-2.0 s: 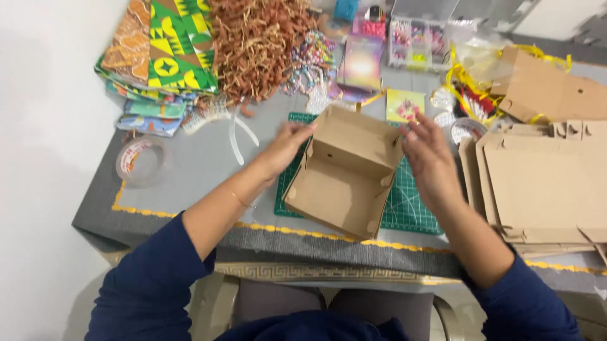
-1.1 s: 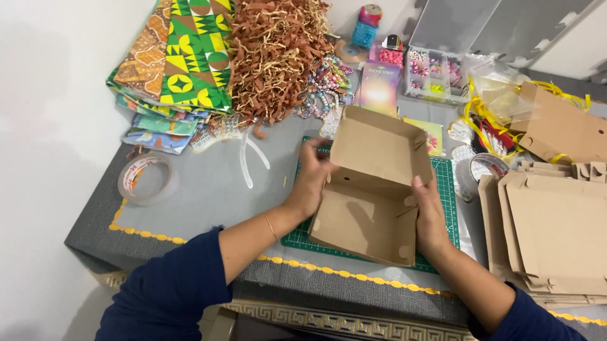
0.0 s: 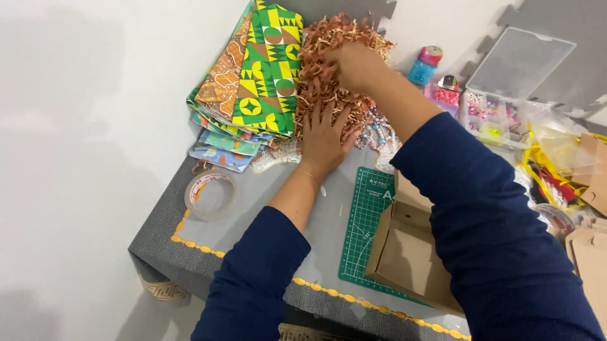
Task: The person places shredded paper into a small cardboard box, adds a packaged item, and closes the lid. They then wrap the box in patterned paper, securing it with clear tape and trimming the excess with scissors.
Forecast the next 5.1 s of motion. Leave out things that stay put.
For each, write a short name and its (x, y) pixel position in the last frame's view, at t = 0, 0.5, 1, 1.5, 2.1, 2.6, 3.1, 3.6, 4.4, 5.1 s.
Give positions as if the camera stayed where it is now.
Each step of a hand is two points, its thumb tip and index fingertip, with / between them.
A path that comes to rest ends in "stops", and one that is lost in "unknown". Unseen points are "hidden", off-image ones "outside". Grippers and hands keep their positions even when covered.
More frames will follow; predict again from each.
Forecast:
handful of brown shredded paper: (337, 64) (334, 43) (339, 85) (417, 80) (462, 256) (424, 259) (432, 258) (415, 256) (441, 260) (441, 260)
long brown paper strip: hidden hidden hidden hidden hidden hidden hidden (410, 210) (502, 153) (468, 236)
left hand: (357, 132)/(348, 107) (353, 104)/(304, 82) (348, 112)/(339, 97) (351, 113)/(322, 81) (342, 125)/(340, 114) (413, 176)/(424, 165) (412, 202)/(395, 175) (414, 204)/(404, 210) (429, 169)/(425, 184) (469, 226)/(488, 216)
right hand: (341, 77)/(318, 61) (355, 42)/(363, 40) (332, 116)/(341, 74) (427, 88)/(428, 78) (478, 266)/(442, 222) (428, 262)/(414, 244) (427, 243)/(423, 246) (414, 278)/(388, 241) (597, 142)/outside (471, 241)/(458, 239)

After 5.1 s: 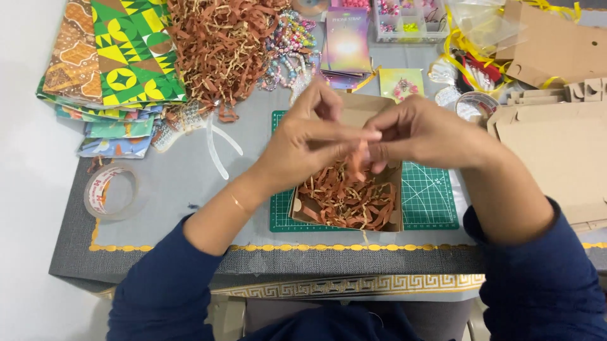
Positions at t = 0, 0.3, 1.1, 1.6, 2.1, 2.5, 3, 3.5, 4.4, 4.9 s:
handful of brown shredded paper: (347, 194) (347, 194) (346, 183) (341, 187) (344, 183) (342, 184) (341, 179) (338, 180) (335, 182) (340, 180)
left hand: (357, 147)/(369, 131) (314, 195)/(318, 175) (326, 243)/(325, 193) (326, 251)/(297, 200) (336, 265)/(335, 197) (338, 262)/(311, 223) (321, 227)/(321, 183) (313, 193)/(313, 180) (304, 190)/(312, 168) (312, 198)/(307, 186)
right hand: (365, 162)/(354, 163) (381, 162)/(369, 152) (374, 178)/(364, 180) (345, 234)/(359, 219) (352, 192)/(337, 187) (351, 184)/(352, 184) (380, 179)/(386, 190) (370, 182)/(361, 196) (342, 201)/(327, 178) (381, 173)/(375, 188)

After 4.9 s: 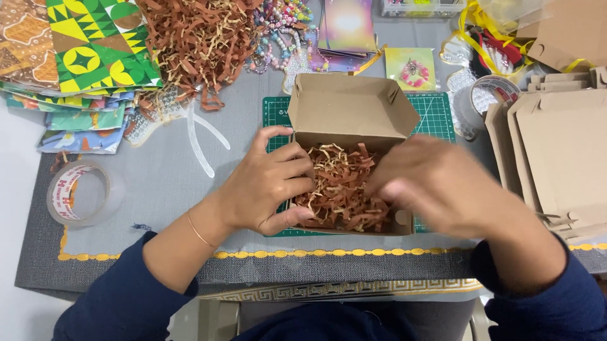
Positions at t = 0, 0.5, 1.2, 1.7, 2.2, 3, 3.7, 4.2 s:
packaged pink bead charm on yellow card: (410, 69) (407, 71) (403, 70) (401, 76) (412, 59) (343, 193) (339, 191) (340, 187)
left hand: (312, 213)/(304, 192) (269, 145)/(275, 102) (245, 123)/(249, 86) (248, 122)/(253, 86) (248, 125)/(254, 89) (259, 127)/(267, 96) (274, 138)/(285, 109) (291, 142)/(288, 100)
right hand: (395, 185)/(383, 195) (432, 78)/(428, 56) (412, 65)/(408, 47) (408, 76)/(417, 61) (426, 55)/(429, 45) (360, 168)/(350, 171) (363, 163)/(359, 157) (358, 215)/(345, 163)

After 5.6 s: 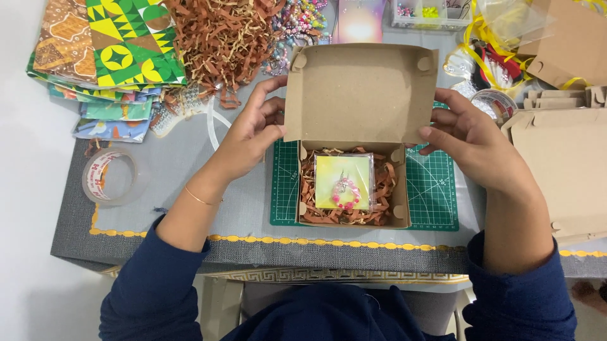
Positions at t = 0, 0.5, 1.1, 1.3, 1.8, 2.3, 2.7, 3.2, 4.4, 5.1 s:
small brown cardboard box: (356, 156) (356, 175) (351, 184) (348, 185) (347, 184) (348, 185) (350, 184) (352, 186) (353, 146) (349, 90)
left hand: (285, 125)/(290, 81) (301, 165)/(308, 135) (286, 210)/(299, 185) (300, 233)/(305, 208) (296, 226)/(280, 202) (304, 228)/(290, 210) (310, 223)/(304, 213) (310, 225)/(304, 212) (318, 175)/(302, 168) (314, 112)/(305, 99)
right hand: (424, 131)/(418, 94) (415, 163)/(403, 139) (414, 215)/(407, 198) (408, 230)/(401, 209) (394, 232)/(396, 213) (381, 227)/(377, 215) (386, 224)/(384, 210) (391, 223)/(394, 216) (394, 182)/(393, 173) (392, 113)/(387, 103)

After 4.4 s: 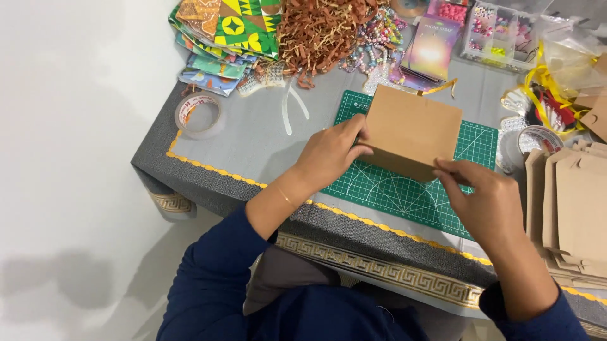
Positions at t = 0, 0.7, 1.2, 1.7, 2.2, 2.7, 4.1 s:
small brown cardboard box: (410, 133) (421, 89) (428, 69) (431, 69) (432, 77) stops
green and yellow patterned wrapping paper: (249, 24) (249, 24) (249, 24) (249, 24) (249, 24) (254, 12) (339, 157)
left hand: (372, 151)/(362, 139) (381, 101)/(377, 87) (383, 84)/(383, 68) (377, 85)/(386, 68) (301, 31)/(295, 2) (240, 37)/(215, 25) (373, 214)/(384, 209)
right hand: (439, 174)/(440, 165) (448, 118)/(446, 108) (450, 97)/(451, 89) (452, 99)/(457, 82) (451, 101)/(472, 79) (445, 102)/(464, 82) (408, 128)/(399, 128)

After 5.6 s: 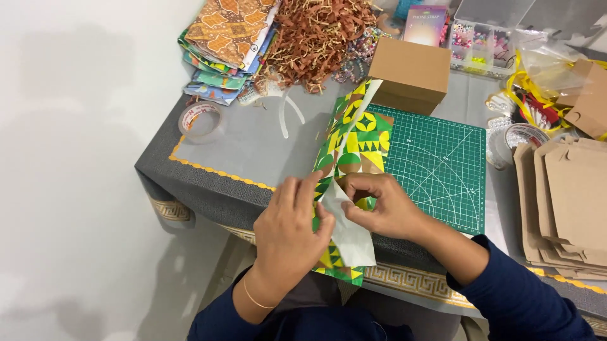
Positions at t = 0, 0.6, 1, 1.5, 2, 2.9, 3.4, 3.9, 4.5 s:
green and yellow patterned wrapping paper: (351, 175) (352, 187) (336, 173) (321, 155) (318, 168) (322, 167) (322, 166) (335, 166) (333, 178)
left hand: (317, 207)/(320, 174) (320, 182)/(327, 180) (279, 168)/(280, 166) (184, 122)/(182, 125) (209, 129)/(205, 130) (386, 274)/(396, 214) (359, 253)/(392, 216) (391, 253)/(398, 252) (299, 250)/(301, 244)
right hand: (345, 204)/(360, 209) (343, 214)/(353, 219) (368, 210)/(374, 215) (460, 230)/(475, 242) (443, 231)/(436, 219) (439, 210)/(446, 183) (466, 190)/(478, 173) (499, 157)/(485, 123) (475, 180)/(466, 177)

